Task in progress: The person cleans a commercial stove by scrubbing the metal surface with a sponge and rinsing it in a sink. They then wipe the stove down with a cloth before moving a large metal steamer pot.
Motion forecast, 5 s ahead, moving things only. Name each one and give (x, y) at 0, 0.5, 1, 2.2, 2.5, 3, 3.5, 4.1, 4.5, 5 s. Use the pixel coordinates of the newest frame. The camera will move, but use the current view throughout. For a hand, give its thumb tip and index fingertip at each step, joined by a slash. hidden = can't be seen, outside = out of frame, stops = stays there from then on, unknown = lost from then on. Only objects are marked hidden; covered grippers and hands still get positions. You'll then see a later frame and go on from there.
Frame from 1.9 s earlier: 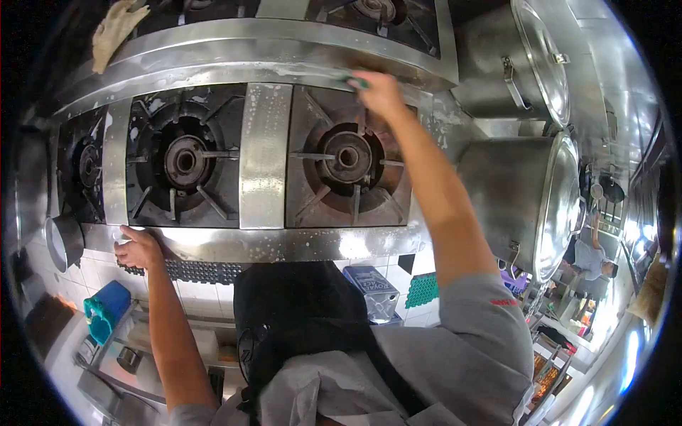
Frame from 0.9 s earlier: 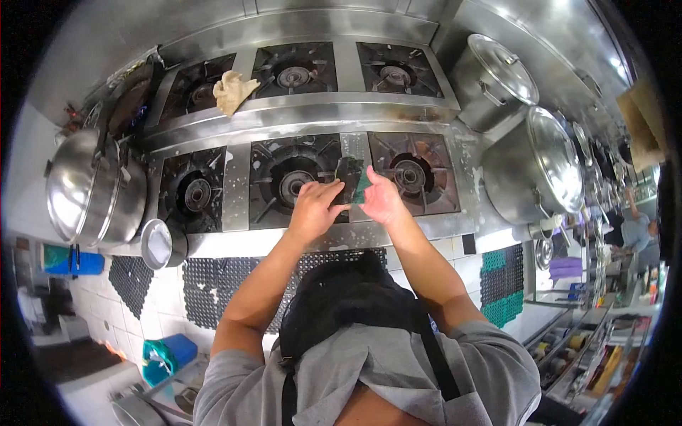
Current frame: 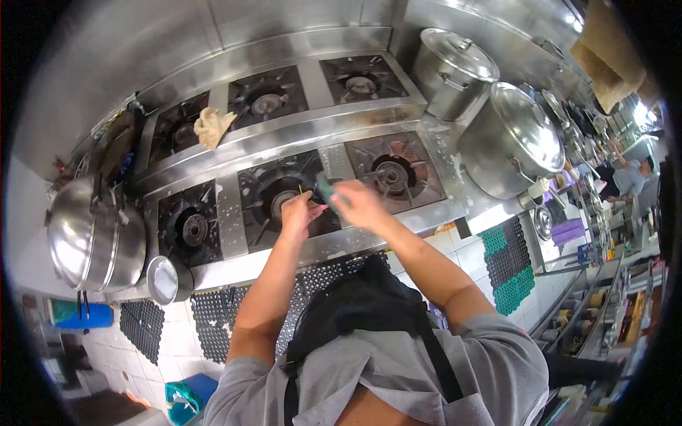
green scouring pad: (325, 189) (371, 164) (382, 146) (400, 124) (336, 137) (347, 134) (386, 126) (378, 131) (376, 129) (340, 138)
dark abrasive sheet: (315, 193) (351, 176) (369, 145) hidden hidden hidden hidden hidden hidden hidden
left hand: (308, 191)/(314, 196) (338, 173)/(342, 177) (363, 142)/(370, 151) (252, 252)/(246, 273) (255, 248)/(245, 269) (260, 238)/(247, 259) unknown
right hand: (333, 202)/(332, 190) (386, 171)/(372, 156) (390, 146)/(382, 136) (409, 127)/(400, 121) (348, 139)/(340, 134) (354, 138)/(344, 132) (395, 130)/(384, 124) (384, 135)/(373, 127) (383, 133)/(373, 126) (344, 138)/(336, 134)

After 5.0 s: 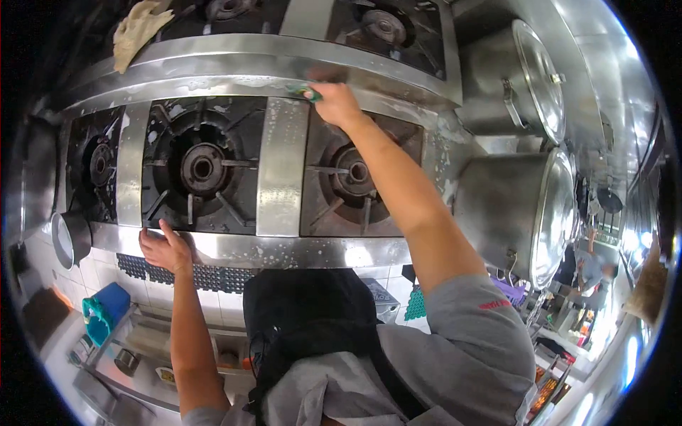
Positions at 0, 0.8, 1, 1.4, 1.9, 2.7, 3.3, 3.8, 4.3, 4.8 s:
green scouring pad: (309, 95) (408, 117) (324, 99) (384, 109) (391, 110) (389, 111) (403, 114) (406, 117) (399, 114) (358, 107)
right hand: (314, 97)/(307, 85) (401, 117)/(398, 112) (329, 104)/(323, 91) (380, 110)/(377, 106) (381, 113)/(380, 106) (376, 111)/(376, 107) (398, 117)/(399, 116) (395, 114)/(391, 110) (394, 116)/(392, 111) (357, 110)/(355, 104)

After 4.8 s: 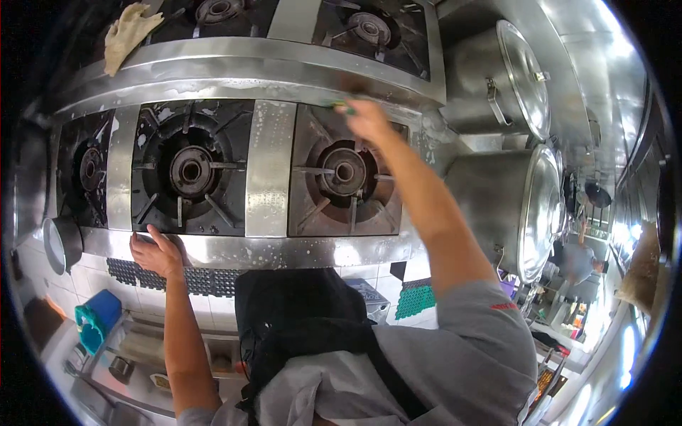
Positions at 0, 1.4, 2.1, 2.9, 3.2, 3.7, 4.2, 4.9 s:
green scouring pad: (343, 109) (280, 103) (324, 104) (229, 103) (86, 201) (48, 257) (51, 252) (35, 264)
dark abrasive sheet: hidden hidden hidden hidden (91, 223) hidden hidden (36, 266)
left hand: (151, 225)/(133, 234) (151, 225)/(133, 232) (151, 223)/(133, 233) (152, 224)/(134, 228) (159, 254)/(139, 240) (82, 315)/(83, 315) (85, 312)/(86, 310) (88, 348)/(90, 348)
right hand: (342, 111)/(340, 105) (288, 108)/(281, 96) (343, 118)/(331, 103) (228, 111)/(234, 110) (80, 204)/(87, 195) (51, 258)/(47, 250) (53, 255)/(48, 244) (26, 253)/(26, 252)

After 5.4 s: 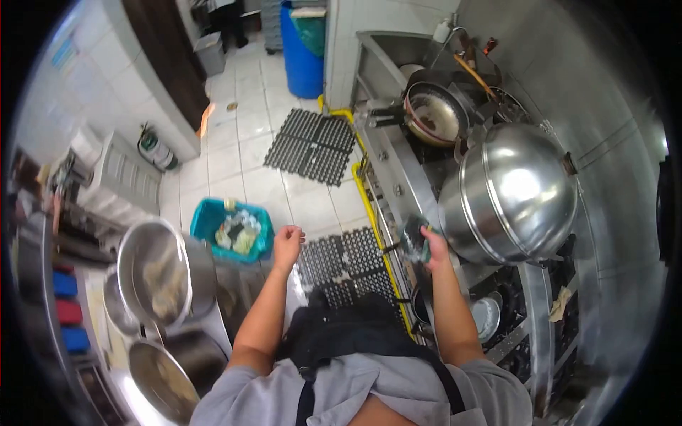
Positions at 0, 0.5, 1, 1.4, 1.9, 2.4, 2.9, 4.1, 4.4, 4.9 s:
green scouring pad: (422, 241) (390, 254) (369, 263) (312, 190) (292, 149) (244, 106) (261, 98) (293, 258) (317, 333) outside
dark abrasive sheet: (413, 239) hidden hidden hidden hidden hidden (264, 94) (305, 259) (332, 337) outside
left hand: (298, 228)/(300, 231) (291, 119)/(292, 121) (324, 49)/(325, 51) (394, 29)/(394, 31) (445, 38)/(446, 39) (461, 59)/(464, 56) (445, 61)/(447, 60) unknown
right hand: (422, 227)/(415, 225) (397, 260)/(399, 263) (380, 260)/(381, 264) (322, 189)/(322, 195) (291, 147)/(296, 153) (245, 107)/(243, 108) (263, 97)/(261, 101) unknown

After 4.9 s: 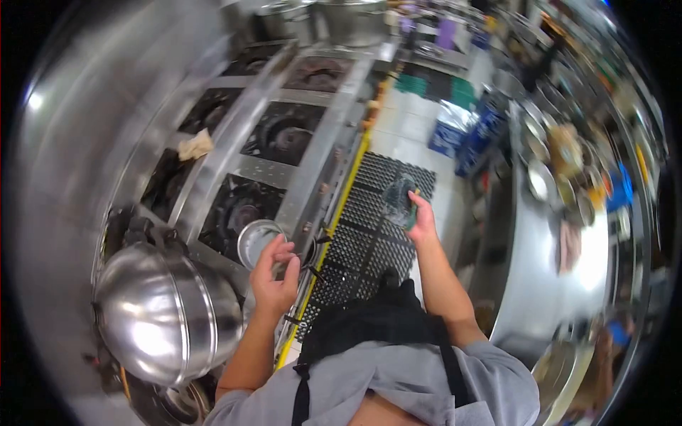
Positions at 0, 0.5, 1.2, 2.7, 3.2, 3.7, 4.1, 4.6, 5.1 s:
green scouring pad: (406, 207) (308, 103) (272, 70) hidden (287, 60) (278, 66) (262, 83) (285, 59) (287, 60)
dark abrasive sheet: (397, 201) (300, 105) hidden hidden hidden hidden hidden hidden hidden
left hand: (291, 261)/(278, 238) (246, 194)/(231, 187) (240, 98)/(228, 90) stops
right hand: (408, 192)/(397, 187) (305, 96)/(300, 99) (270, 66)/(277, 69) (293, 41)/(300, 49) (286, 48)/(297, 52) (279, 55)/(291, 60) (266, 66)/(280, 70) (287, 48)/(294, 54) (290, 48)/(295, 55)

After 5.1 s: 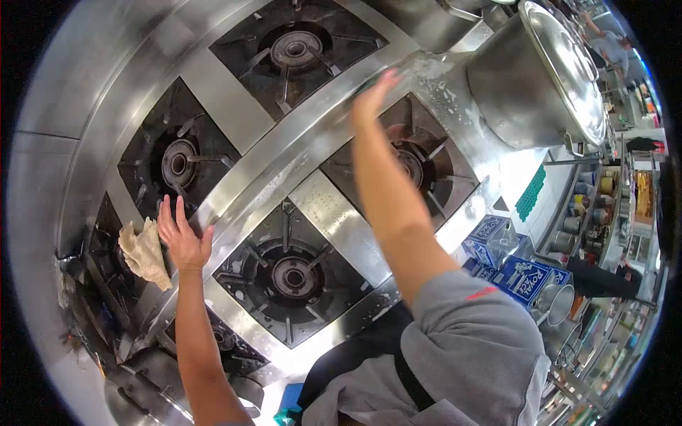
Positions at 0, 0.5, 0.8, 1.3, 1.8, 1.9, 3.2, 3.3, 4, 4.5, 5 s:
green scouring pad: (368, 86) (400, 65) (319, 119) (293, 141) (331, 111) (307, 130) (349, 95) (386, 71) (400, 64) (403, 60) (367, 81)
left hand: (211, 224)/(179, 198) (211, 223)/(177, 197) (207, 222)/(175, 198) (181, 213)/(156, 203) (186, 211)/(159, 203) (185, 208)/(160, 200) (187, 206)/(165, 196) (188, 206)/(165, 194) (189, 205)/(166, 193) stops
right hand: (391, 74)/(391, 75) (410, 55)/(405, 63) (339, 98)/(362, 103) (318, 110)/(351, 112) (366, 89)/(376, 89) (335, 98)/(363, 102) (367, 77)/(385, 87) (403, 57)/(413, 67) (412, 52)/(417, 63) (420, 50)/(424, 61) (382, 66)/(400, 77)

